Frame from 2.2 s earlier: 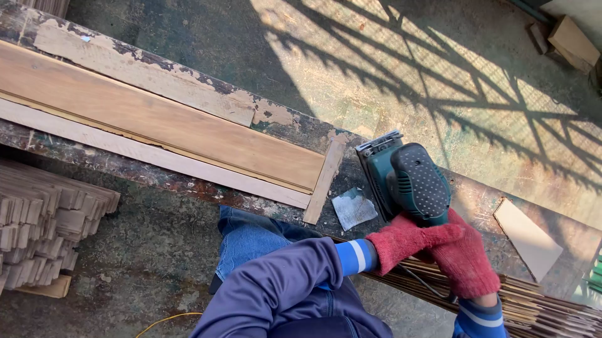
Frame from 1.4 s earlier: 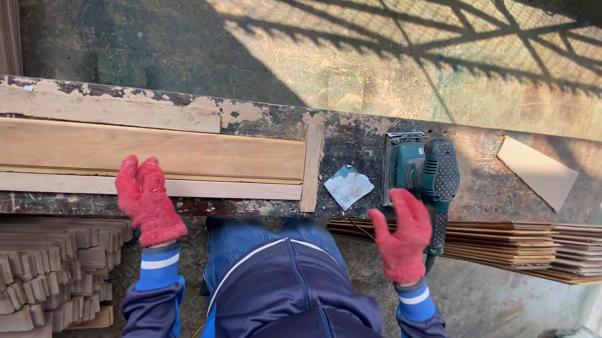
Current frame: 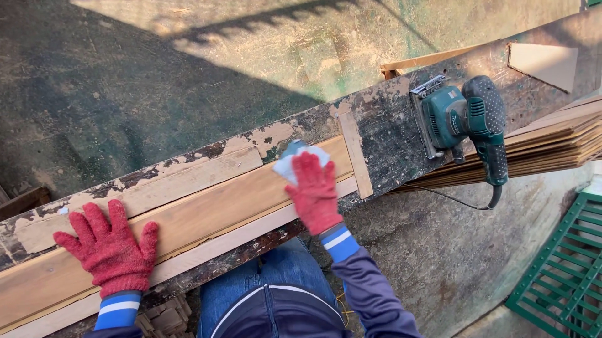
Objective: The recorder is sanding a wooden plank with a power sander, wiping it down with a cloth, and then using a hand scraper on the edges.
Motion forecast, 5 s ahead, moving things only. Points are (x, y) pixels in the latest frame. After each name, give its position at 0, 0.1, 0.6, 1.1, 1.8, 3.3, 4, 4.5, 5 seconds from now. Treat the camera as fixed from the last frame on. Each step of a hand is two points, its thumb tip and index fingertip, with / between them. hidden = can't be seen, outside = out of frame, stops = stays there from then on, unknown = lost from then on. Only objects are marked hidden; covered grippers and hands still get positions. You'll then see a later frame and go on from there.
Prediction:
small white and blue cloth: (300, 161) (336, 151) (335, 167) (304, 176) (339, 161) (319, 153) (208, 210) (225, 198) (289, 178)
left hand: (154, 222)/(111, 201) (155, 223)/(112, 202) (150, 225)/(108, 203) (149, 223)/(106, 200) (147, 221)/(103, 198) (137, 223)/(90, 199) (136, 226)/(91, 199) (134, 225)/(87, 200) (133, 221)/(86, 196)
right hand: (286, 183)/(298, 156) (315, 171)/(335, 144) (307, 187)/(331, 163) (279, 206)/(301, 174) (317, 183)/(339, 157) (295, 178)/(315, 153) (202, 253)/(199, 213) (219, 235)/(220, 198) (276, 206)/(286, 177)

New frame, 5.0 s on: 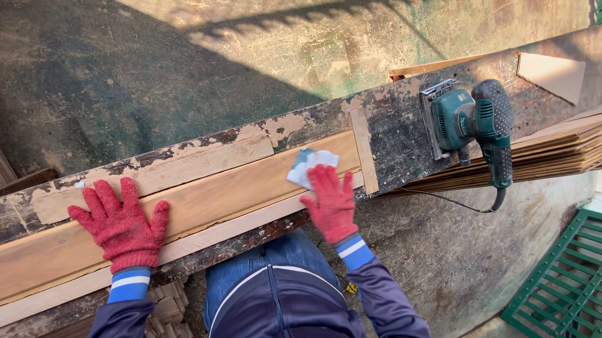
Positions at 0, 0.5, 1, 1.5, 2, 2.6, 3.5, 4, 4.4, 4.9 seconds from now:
small white and blue cloth: (312, 168) (343, 165) (346, 164) (353, 156) (342, 153) (253, 185) (231, 189) (257, 168) (252, 171) (261, 172)
left hand: (165, 201)/(123, 176) (163, 202)/(122, 176) (153, 192)/(111, 157) (166, 179)/(128, 138) (168, 178)/(128, 135) (162, 176)/(126, 134) (160, 181)/(123, 141) stops
right hand: (300, 195)/(310, 167) (330, 190)/(339, 168) (336, 171)/(342, 154) (344, 161)/(355, 147) (336, 156)/(344, 144) (246, 197)/(251, 172) (318, 165)/(326, 149) (261, 178)/(258, 159) (256, 183)/(249, 158) (260, 179)/(261, 163)

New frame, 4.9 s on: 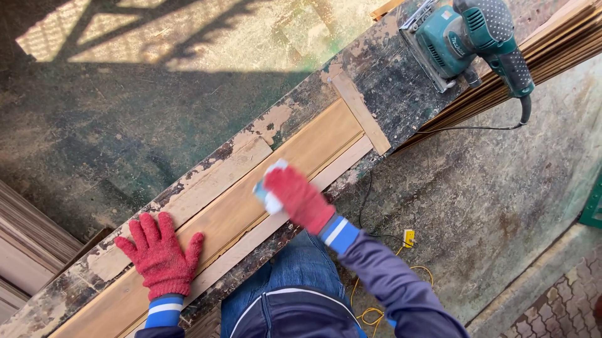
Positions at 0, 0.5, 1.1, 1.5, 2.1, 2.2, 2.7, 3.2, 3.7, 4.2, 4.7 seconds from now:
small white and blue cloth: (273, 186) (282, 156) (335, 131) (340, 135) (318, 152) (342, 133) (298, 156) (273, 179) (267, 176) (297, 152) (344, 122)
right hand: (276, 192)/(266, 180) (285, 160)/(277, 147) (331, 137)/(326, 121) (336, 147)/(338, 123) (313, 157)/(311, 145) (335, 145)/(336, 124) (298, 164)/(293, 143) (275, 193)/(265, 171) (283, 183)/(258, 169) (307, 159)/(298, 150) (346, 136)/(340, 114)

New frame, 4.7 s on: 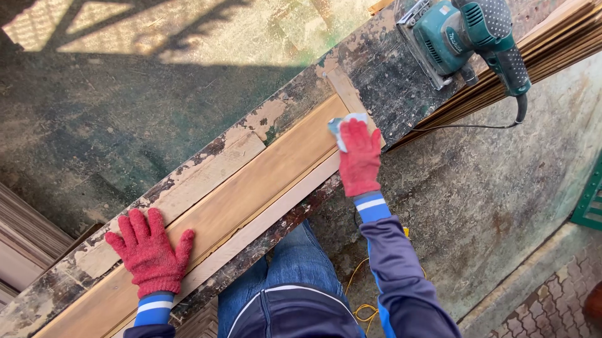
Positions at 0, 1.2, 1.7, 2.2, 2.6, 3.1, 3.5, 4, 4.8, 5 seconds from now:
small white and blue cloth: (347, 131) (242, 198) (316, 167) (164, 262) (128, 285) (195, 221) (191, 249) (180, 248) (143, 265) (126, 290)
left hand: (192, 229)/(153, 212) (173, 238)/(138, 231) outside outside (73, 336)/outside (70, 332)/outside (68, 334)/outside outside (75, 334)/outside (78, 330)/outside
right hand: (347, 145)/(344, 122) (246, 214)/(228, 199) (314, 188)/(307, 165) (174, 275)/(153, 264) (136, 298)/(115, 288) (197, 234)/(185, 215) (203, 261)/(179, 250) (188, 258)/(171, 247) (143, 273)/(129, 263) (144, 297)/(111, 294)

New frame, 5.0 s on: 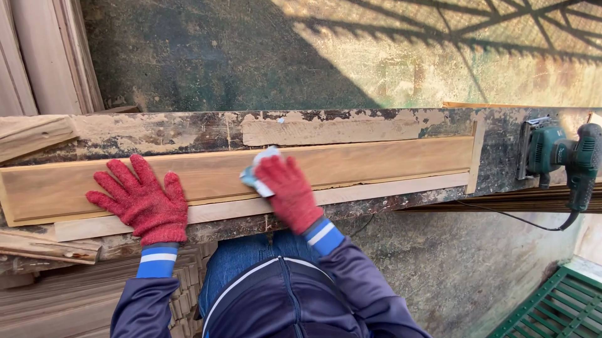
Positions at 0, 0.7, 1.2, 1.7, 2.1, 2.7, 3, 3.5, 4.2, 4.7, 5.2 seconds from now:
small white and blue cloth: (262, 171) (356, 162) (329, 171) (388, 177) (297, 172) (258, 172) (390, 179) (320, 178) (358, 199) (357, 200) (366, 202)
left hand: (176, 173)/(132, 152) (176, 183)/(136, 162) (248, 189)/(221, 185) (253, 192)/(226, 189) (248, 197)/(223, 194) stops
right hand: (265, 187)/(253, 165) (351, 174)/(351, 157) (337, 188)/(325, 169) (391, 183)/(378, 178) (313, 175)/(288, 175) (280, 170)/(247, 176) (400, 187)/(380, 179) (330, 180)/(312, 182) (368, 196)/(346, 200) (360, 202)/(345, 201) (372, 202)/(352, 204)

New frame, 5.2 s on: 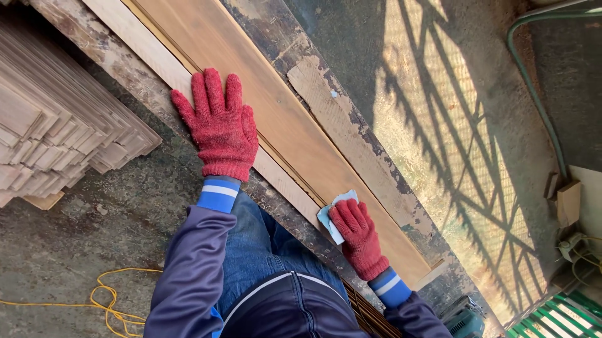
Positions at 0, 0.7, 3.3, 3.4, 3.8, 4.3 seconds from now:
small white and blue cloth: (339, 216) (378, 249) (420, 279) (430, 290) (393, 251) (411, 253)
right hand: (342, 221)/(327, 206) (371, 260)/(368, 239) (409, 293)/(420, 278) (417, 302)/(428, 285) (381, 270)/(396, 250) (397, 271)/(415, 250)

